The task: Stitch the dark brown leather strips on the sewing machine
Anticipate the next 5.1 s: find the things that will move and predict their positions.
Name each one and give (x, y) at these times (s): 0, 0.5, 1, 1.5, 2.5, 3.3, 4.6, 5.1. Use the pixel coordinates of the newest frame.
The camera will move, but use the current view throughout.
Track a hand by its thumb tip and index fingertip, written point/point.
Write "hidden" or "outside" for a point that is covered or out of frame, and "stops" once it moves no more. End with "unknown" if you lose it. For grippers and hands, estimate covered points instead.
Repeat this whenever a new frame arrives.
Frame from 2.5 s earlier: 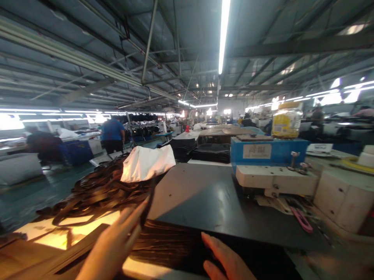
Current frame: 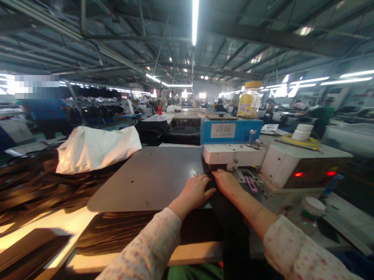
dark brown leather strip: (229, 218) (227, 214) (223, 211) (219, 206) (216, 200) (215, 196) (196, 159) (191, 156)
left hand: (215, 191)/(212, 182) (213, 187)/(212, 180) (213, 187)/(212, 180) (213, 187)/(213, 180) (213, 187)/(213, 180) (213, 187)/(213, 180) (202, 179)/(208, 176) (198, 172)/(198, 171)

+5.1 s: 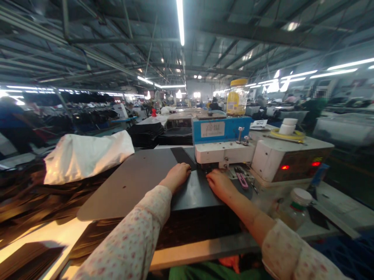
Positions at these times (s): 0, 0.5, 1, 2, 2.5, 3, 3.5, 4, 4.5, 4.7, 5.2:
dark brown leather strip: (183, 157) (183, 163) (178, 199) hidden hidden hidden hidden hidden hidden hidden hidden
dark brown leather strip: hidden hidden hidden hidden hidden (29, 246) (185, 197) (221, 218) (220, 216) stops
left hand: (191, 172)/(191, 171) (184, 178)/(183, 182) (200, 256)/(202, 249) (94, 237)/(96, 228) unknown
right hand: (209, 178)/(206, 180) (214, 198)/(209, 202) unknown

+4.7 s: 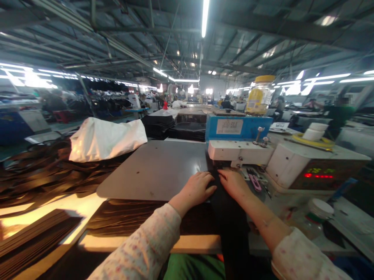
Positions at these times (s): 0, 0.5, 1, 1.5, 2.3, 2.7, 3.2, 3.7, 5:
dark brown leather strip: (228, 214) (230, 213) (229, 210) (227, 208) (223, 205) (221, 202) (220, 199) (218, 194) (205, 164)
left hand: (216, 188)/(215, 182) (216, 186)/(214, 180) (215, 183)/(214, 178) (214, 182)/(214, 176) (215, 183)/(215, 177) (215, 183)/(215, 177) (214, 183)/(214, 177) (215, 183)/(215, 176) (211, 181)/(214, 175)

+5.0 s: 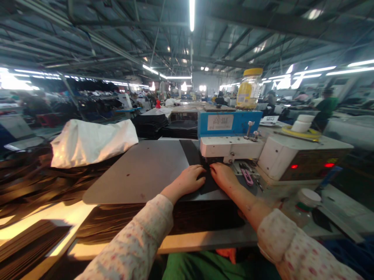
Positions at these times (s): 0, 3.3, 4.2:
dark brown leather strip: hidden outside (220, 214)
left hand: (204, 179)/(207, 172) outside (209, 197)/(216, 186)
right hand: (212, 168)/(209, 168) (207, 214)/(203, 205) (215, 181)/(217, 190)

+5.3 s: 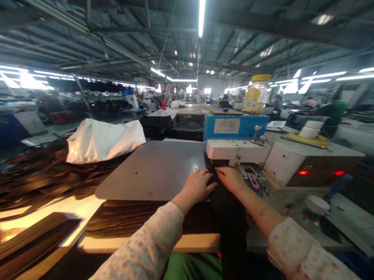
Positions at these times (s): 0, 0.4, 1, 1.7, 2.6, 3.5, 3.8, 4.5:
dark brown leather strip: (229, 212) (229, 211) (227, 209) (224, 206) (221, 201) (219, 195) (217, 190) (204, 165)

